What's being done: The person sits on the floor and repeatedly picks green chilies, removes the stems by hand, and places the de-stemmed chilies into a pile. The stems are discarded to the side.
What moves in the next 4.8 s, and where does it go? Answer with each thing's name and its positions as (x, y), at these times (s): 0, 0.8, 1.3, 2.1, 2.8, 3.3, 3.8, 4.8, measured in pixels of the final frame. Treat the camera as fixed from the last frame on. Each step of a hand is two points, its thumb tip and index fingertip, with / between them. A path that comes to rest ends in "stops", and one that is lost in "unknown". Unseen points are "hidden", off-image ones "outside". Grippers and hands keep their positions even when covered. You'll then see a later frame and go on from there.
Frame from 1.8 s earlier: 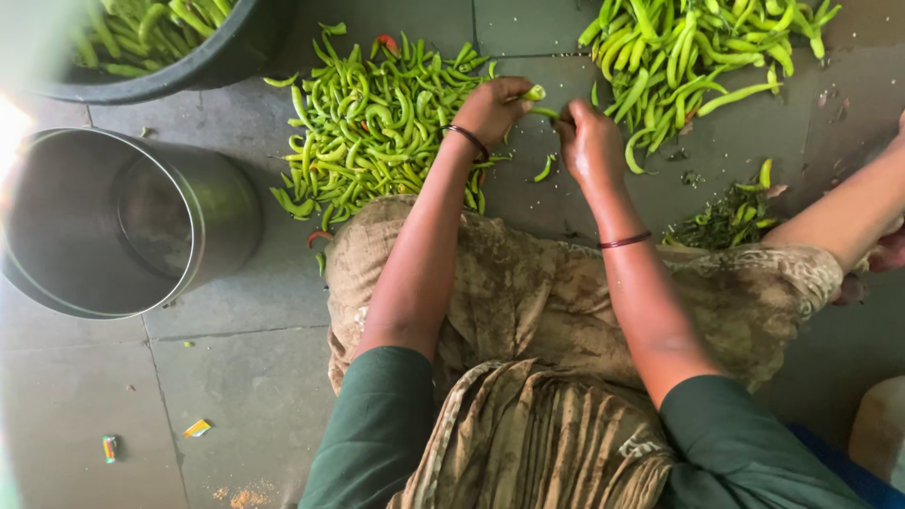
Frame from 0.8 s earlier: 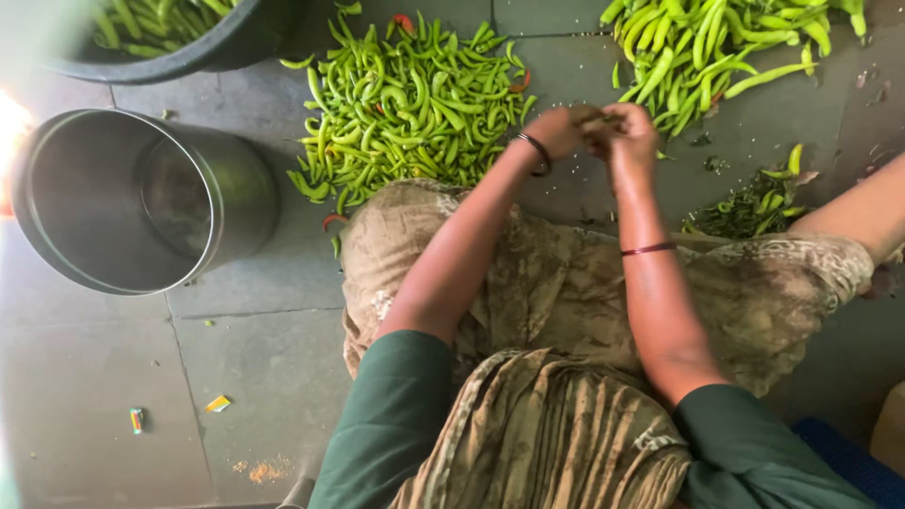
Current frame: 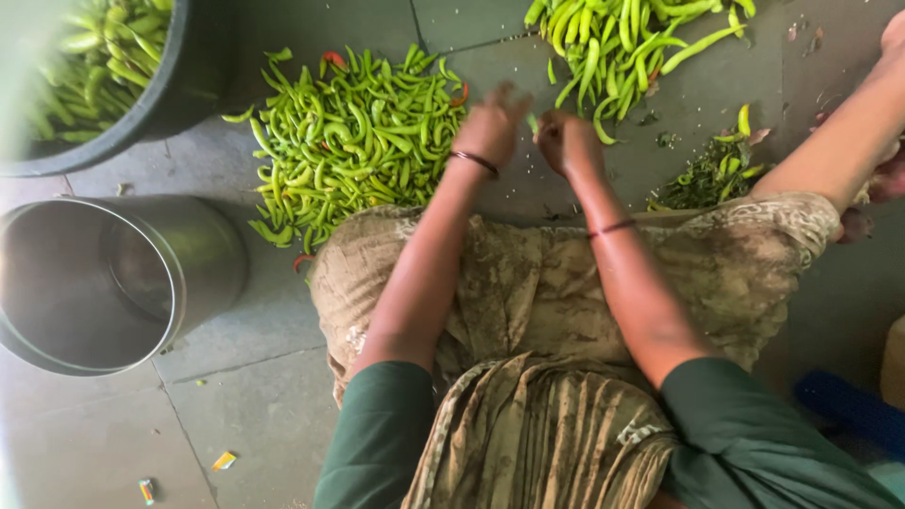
handful of green chilies: hidden hidden hidden hidden (576, 107) (548, 138) (569, 136) (587, 40)
left hand: (507, 116)/(522, 98) (531, 106)/(532, 96) (531, 139)/(533, 137) (503, 108)/(506, 101) (556, 120)/(554, 130) (525, 123)/(521, 122) (547, 109)/(538, 99) (538, 129)/(537, 112)
right hand: (540, 131)/(542, 122) (586, 67)/(608, 46) (550, 131)/(561, 127) (564, 89)/(577, 63) (586, 87)/(567, 86) (538, 113)/(546, 118) (566, 116)/(563, 130) (573, 42)/(586, 22)

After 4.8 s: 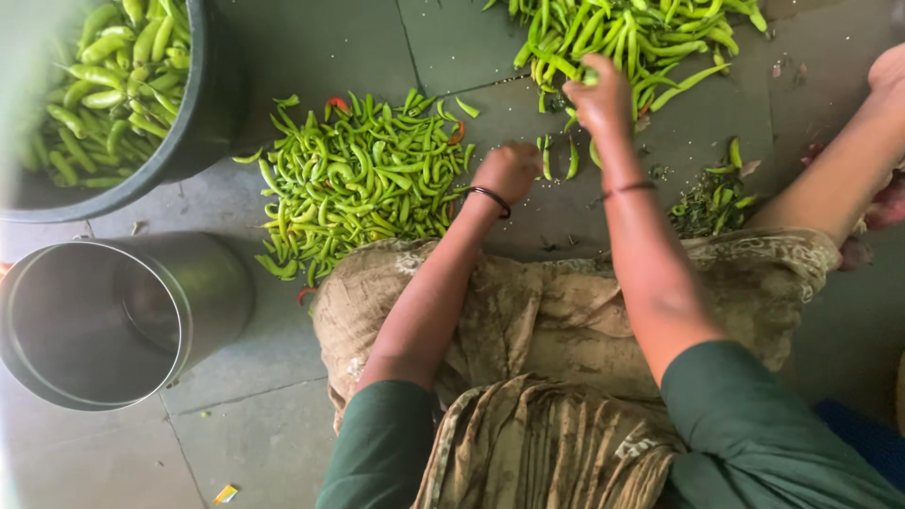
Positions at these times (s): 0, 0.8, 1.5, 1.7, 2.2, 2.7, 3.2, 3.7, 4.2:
handful of green chilies: (587, 78) (551, 128) (556, 118) (533, 150) (553, 88) (562, 133) (576, 68) (578, 131) hidden
left hand: (540, 160)/(539, 144) (482, 123)/(481, 124) (531, 132)/(534, 136) (497, 131)/(496, 122) (503, 107)/(502, 89) (535, 141)/(538, 151) (471, 121)/(471, 115) (545, 142)/(544, 135) (475, 117)/(467, 110)
right hand: (573, 80)/(585, 61) (536, 122)/(545, 122) (545, 116)/(547, 114) (523, 144)/(529, 140) (537, 81)/(537, 68) (546, 117)/(556, 110) (559, 72)/(562, 67) (579, 108)/(586, 100) (548, 100)/(532, 88)

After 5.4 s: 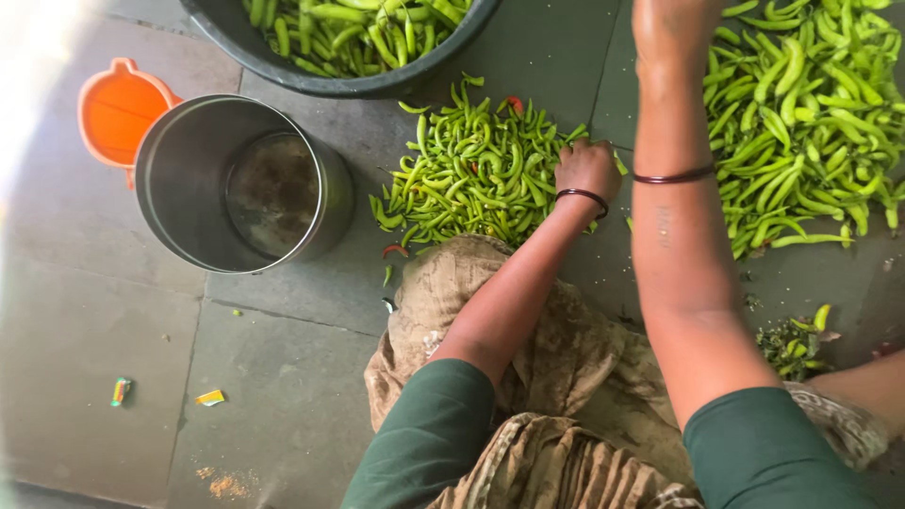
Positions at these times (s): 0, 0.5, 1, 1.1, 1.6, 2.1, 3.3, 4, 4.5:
hooked green chili: hidden hidden hidden hidden hidden hidden (687, 152) (687, 152) (688, 207)
left hand: (602, 162)/(602, 156) (566, 130)/(565, 124) (575, 130)/(571, 127) (576, 129)/(573, 127) (580, 134)/(575, 131) (582, 137)/(579, 134) (589, 144)/(583, 142) stops

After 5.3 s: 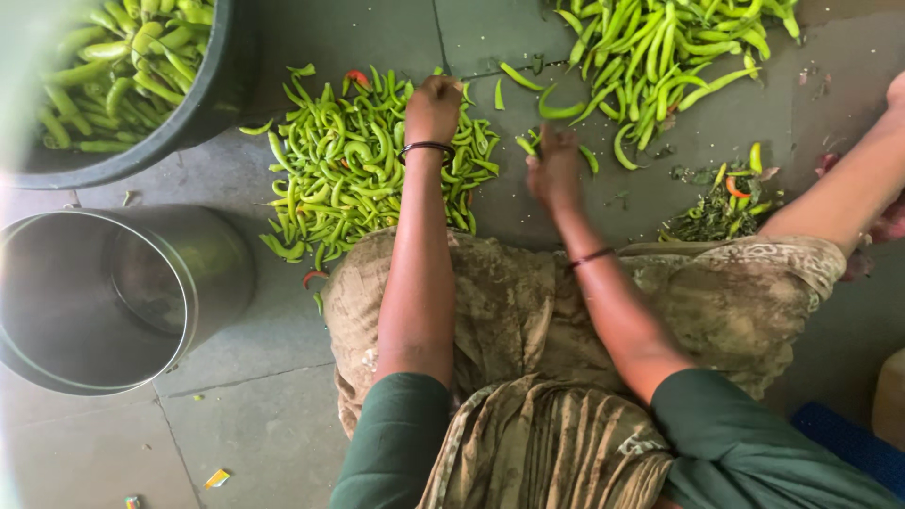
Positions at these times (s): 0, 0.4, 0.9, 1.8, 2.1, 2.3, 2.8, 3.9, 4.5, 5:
bunch of plump green chilies: hidden hidden hidden hidden hidden (549, 101) hidden (592, 157) (653, 185) (603, 167)
left hand: (458, 83)/(453, 81) (424, 59)/(424, 49) (424, 58)/(425, 45) (411, 125)/(390, 115) (491, 119)/(490, 105) (529, 131)/(528, 111) (489, 122)/(481, 118) (576, 148)/(577, 159) (447, 120)/(448, 95) (572, 166)/(568, 145)
right hand: (534, 157)/(542, 130) (476, 122)/(494, 89) (474, 87)/(486, 60) (585, 142)/(584, 123) (547, 88)/(539, 71) (540, 98)/(551, 87) (634, 98)/(657, 81) (591, 141)/(588, 130) (636, 165)/(648, 158) (596, 159)/(594, 146)

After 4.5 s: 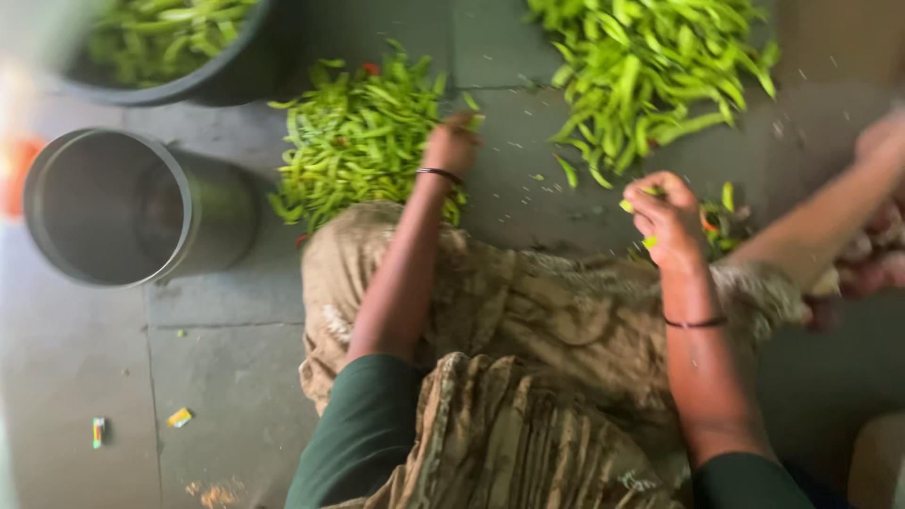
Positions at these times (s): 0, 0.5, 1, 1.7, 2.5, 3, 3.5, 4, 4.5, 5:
bunch of plump green chilies: (643, 212) (602, 193) (624, 181) (585, 216) (665, 206) (625, 178) hidden hidden hidden hidden
left hand: (471, 140)/(475, 119) (574, 190)/(574, 172) (563, 123)/(563, 114) (536, 188)/(530, 191) (452, 133)/(448, 113) (269, 222)/(244, 206) (321, 297)/(317, 300) (284, 301)/(250, 294) (285, 319)/(250, 311) (292, 325)/(245, 322)
right hand: (629, 192)/(640, 187) (595, 183)/(594, 173) (615, 173)/(620, 169) (570, 207)/(575, 207) (685, 165)/(677, 185) (642, 148)/(634, 150) unknown

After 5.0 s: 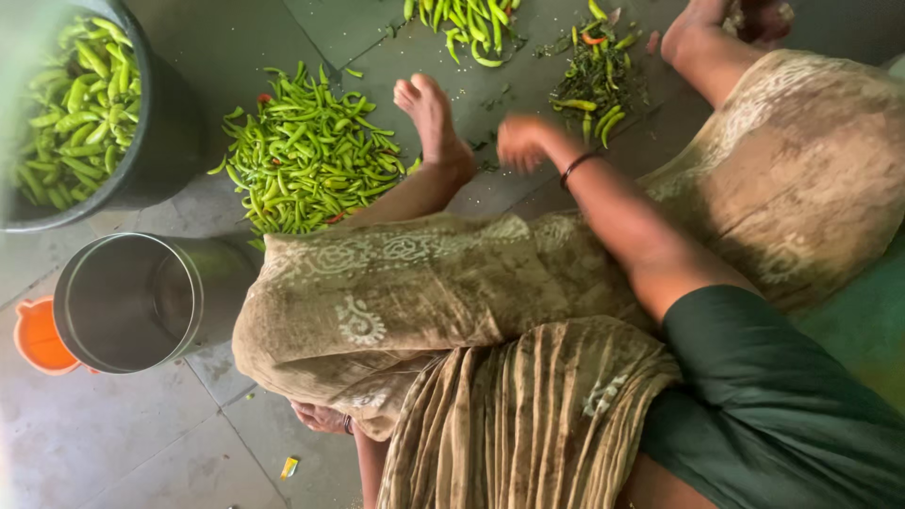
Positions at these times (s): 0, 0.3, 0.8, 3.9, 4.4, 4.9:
left hand: (323, 367)/(285, 388) (325, 372)/(291, 388) (359, 294)/(322, 300) (427, 165)/(420, 160) (478, 178)/(463, 183) (390, 95)/(384, 102)
right hand: (499, 148)/(500, 160) (540, 127)/(535, 111) (504, 97)/(508, 97) outside outside unknown

